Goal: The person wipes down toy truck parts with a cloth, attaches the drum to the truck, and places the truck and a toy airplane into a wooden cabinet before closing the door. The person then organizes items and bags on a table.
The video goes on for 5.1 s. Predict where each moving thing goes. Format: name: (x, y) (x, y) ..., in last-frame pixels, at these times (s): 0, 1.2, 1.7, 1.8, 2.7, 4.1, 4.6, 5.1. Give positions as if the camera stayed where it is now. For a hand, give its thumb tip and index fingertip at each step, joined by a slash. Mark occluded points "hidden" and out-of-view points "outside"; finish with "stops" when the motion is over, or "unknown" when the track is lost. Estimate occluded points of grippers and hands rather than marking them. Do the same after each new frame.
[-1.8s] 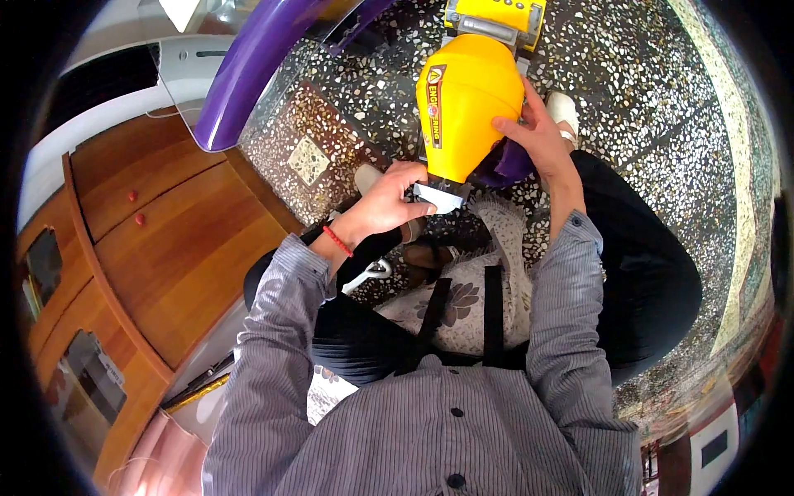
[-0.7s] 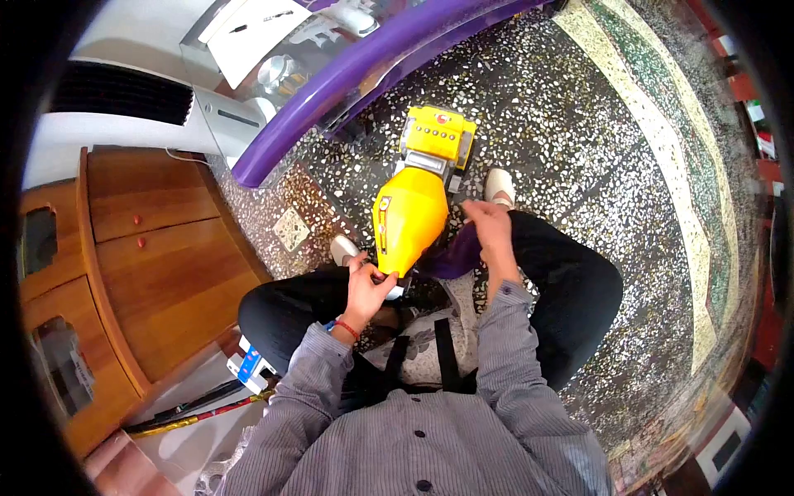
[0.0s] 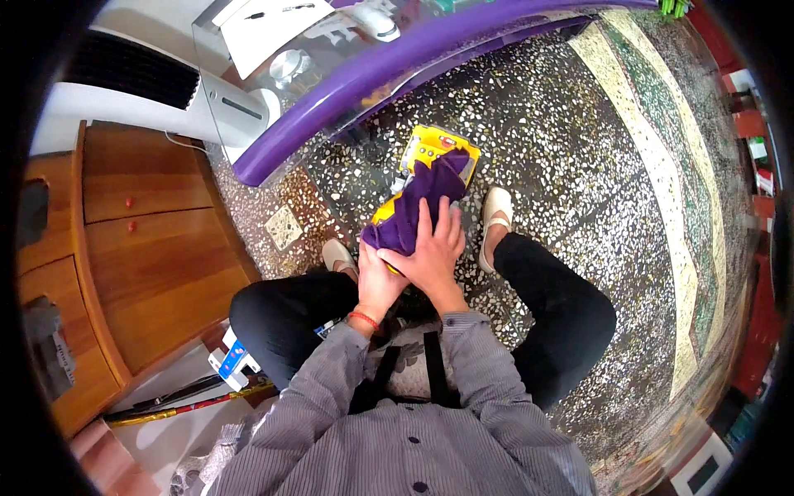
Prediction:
yellow toy cement mixer truck: (424, 188) (416, 216) (416, 217) (419, 218) (418, 219) (321, 246) (261, 202) (261, 184)
purple cloth: (416, 208) (486, 158) (431, 147) (440, 149) (426, 155) (381, 236) (446, 272) (368, 252)
left hand: (413, 266)/(373, 228) (411, 289)/(363, 245) (410, 290)/(363, 247) (410, 292)/(366, 247) (409, 296)/(365, 246) (364, 275)/(316, 288) (283, 204)/(251, 229) (247, 202)/(248, 208)
right hand: (387, 248)/(427, 202) (483, 152)/(491, 151) (431, 172)/(435, 164) (440, 176)/(444, 169) (428, 172)/(430, 160) (376, 238)/(387, 232) (438, 264)/(447, 254) (346, 262)/(358, 250)

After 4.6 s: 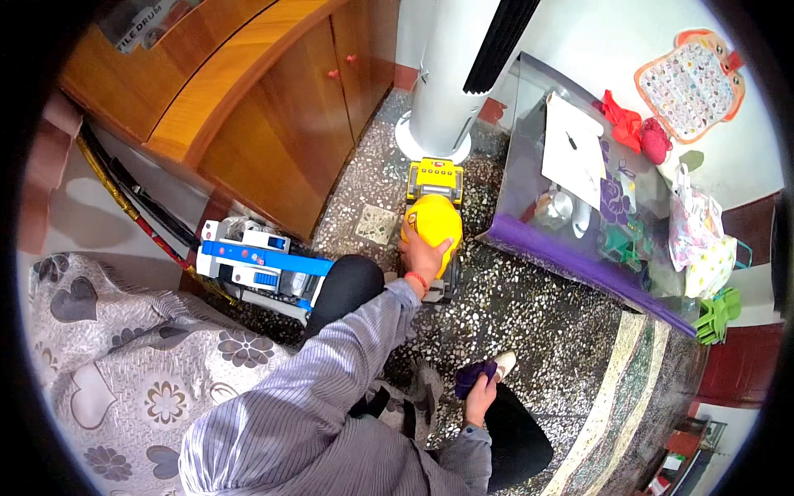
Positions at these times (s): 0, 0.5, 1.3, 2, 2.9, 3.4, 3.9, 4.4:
yellow toy cement mixer truck: (434, 218) (437, 203) (437, 203) (437, 203) (437, 203) (456, 263) (458, 253) (402, 207)
purple cloth: (473, 378) (461, 330) (440, 270) (473, 294) (590, 239) (586, 228) stops
wooden cabinet door with red knob: (283, 134) (283, 134) (292, 118) (353, 200) (316, 253) (319, 251) (279, 209) (279, 209)
left hand: (450, 243)/(404, 220) (424, 204)/(413, 203) (373, 96)/(374, 95) (439, 193)/(438, 189) (412, 298)/(421, 289) (401, 308)/(415, 292) (195, 96)/(205, 75) (206, 104)/(212, 84)
right hand: (483, 373)/(485, 370) (453, 324)/(464, 325) (436, 275)/(448, 255) (461, 295)/(477, 278) (600, 241)/(629, 237) (447, 332)/(497, 301) (462, 317)/(506, 280) (424, 266)/(450, 213)

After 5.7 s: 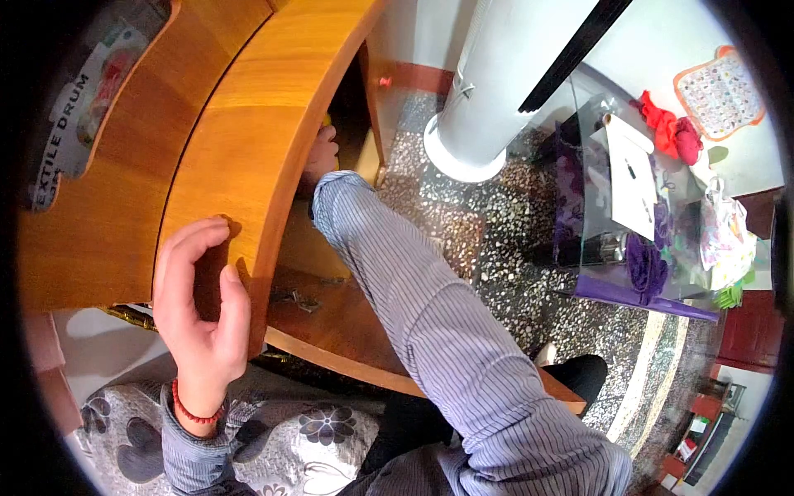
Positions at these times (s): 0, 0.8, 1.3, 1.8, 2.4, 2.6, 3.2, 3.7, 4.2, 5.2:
yellow toy cement mixer truck: (324, 122) (300, 110) (296, 134) (300, 150) (305, 175) stops
wooden cabinet door with red knob: (366, 337) (366, 337) (366, 337) (366, 337) (397, 356) (416, 368) (471, 397) (499, 392) (485, 349) (449, 363)
white toy airplane: hidden hidden hidden hidden hidden hidden hidden hidden (636, 240) (626, 303)
left hand: (219, 269)/(215, 233) (217, 273)/(216, 233) (222, 274)/(215, 242) (224, 264)/(223, 240) (224, 260)/(217, 236) (222, 258)/(218, 235) (211, 232)/(209, 204) (503, 387)/(489, 359) (491, 383)/(447, 371) (516, 394)/(484, 387)
right hand: (302, 137)/(322, 130) (272, 119)/(297, 134) (250, 147)/(281, 134) (295, 192)/(309, 185) (475, 399)/(460, 357) (480, 397)/(474, 371) (476, 393)/(480, 382) (606, 392)/(602, 390) (614, 280)/(631, 274) (619, 299)/(627, 287)

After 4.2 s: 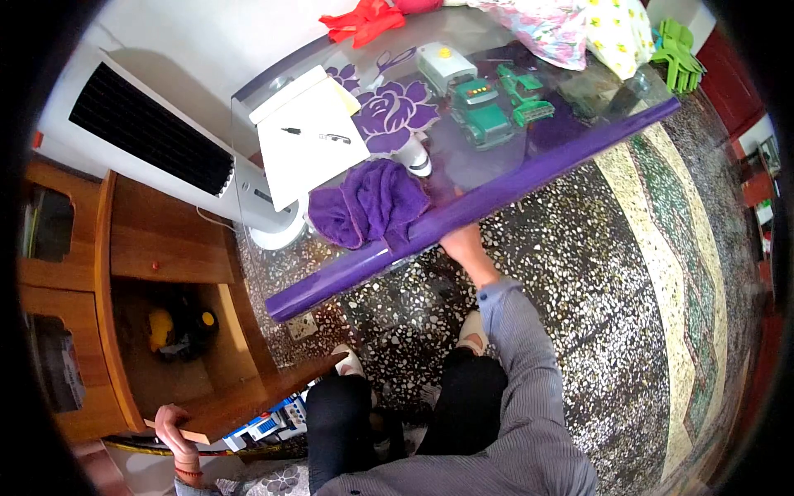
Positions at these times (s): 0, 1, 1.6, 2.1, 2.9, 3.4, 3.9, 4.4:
wooden cabinet door with red knob: (258, 397) (224, 416) (218, 414) (211, 415) stops
white toy airplane: (412, 154) (464, 230) (360, 358) (272, 351) (196, 360) (191, 345) (197, 351) (202, 351)
left hand: (172, 419)/(181, 419) (172, 424)/(182, 423) (170, 423)/(177, 418) (122, 420)/(110, 405) (126, 419)/(123, 400) stops
right hand: (428, 219)/(451, 189) (467, 228)/(475, 201) (459, 359)/(454, 320) (331, 337)/(320, 324) (224, 335)/(221, 313) (207, 348)/(212, 328) (216, 363)/(216, 344) (224, 375)/(223, 361)

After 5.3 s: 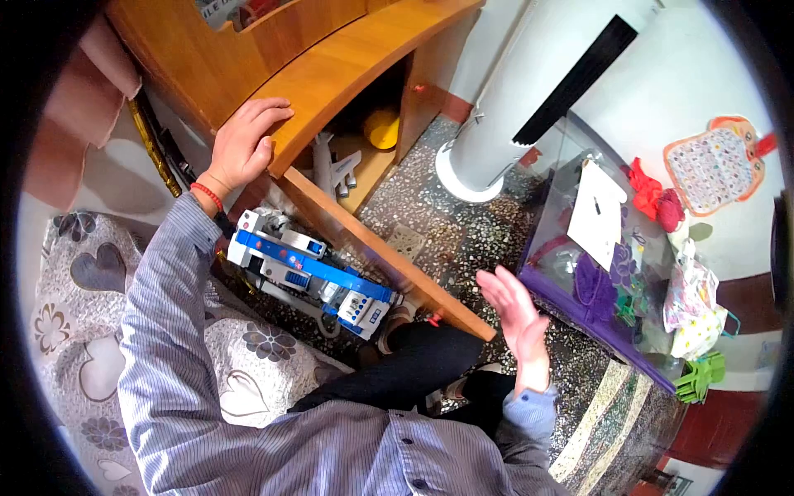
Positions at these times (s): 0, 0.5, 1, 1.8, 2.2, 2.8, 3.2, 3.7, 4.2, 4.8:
wooden cabinet door with red knob: (378, 254) (401, 214) (347, 156) (354, 164) stops
left hand: (270, 139)/(284, 113) (271, 141)/(285, 112) (279, 134)/(287, 110) (327, 152)/(355, 131) outside/(527, 495) outside outside/(525, 492) unknown
right hand: (524, 312)/(492, 266) (505, 222)/(520, 207) (367, 110)/(385, 94) (538, 435)/(545, 425) (524, 432)/(533, 420) (523, 431)/(532, 424) (524, 433)/(531, 424) (525, 431)/(530, 422) (525, 429)/(530, 419) (527, 422)/(532, 410)

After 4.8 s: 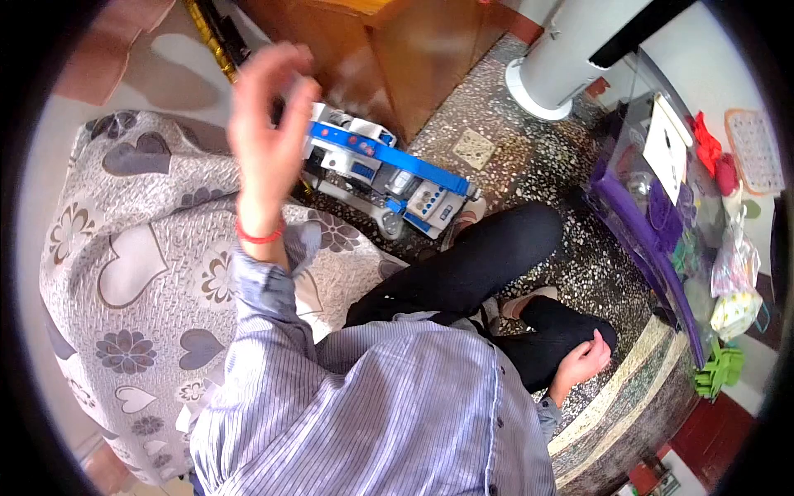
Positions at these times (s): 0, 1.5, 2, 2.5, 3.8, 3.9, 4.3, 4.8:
gray plastic stick with loop handle: (360, 205) hidden hidden (361, 215) (269, 146) (261, 153) (239, 128) (253, 110)

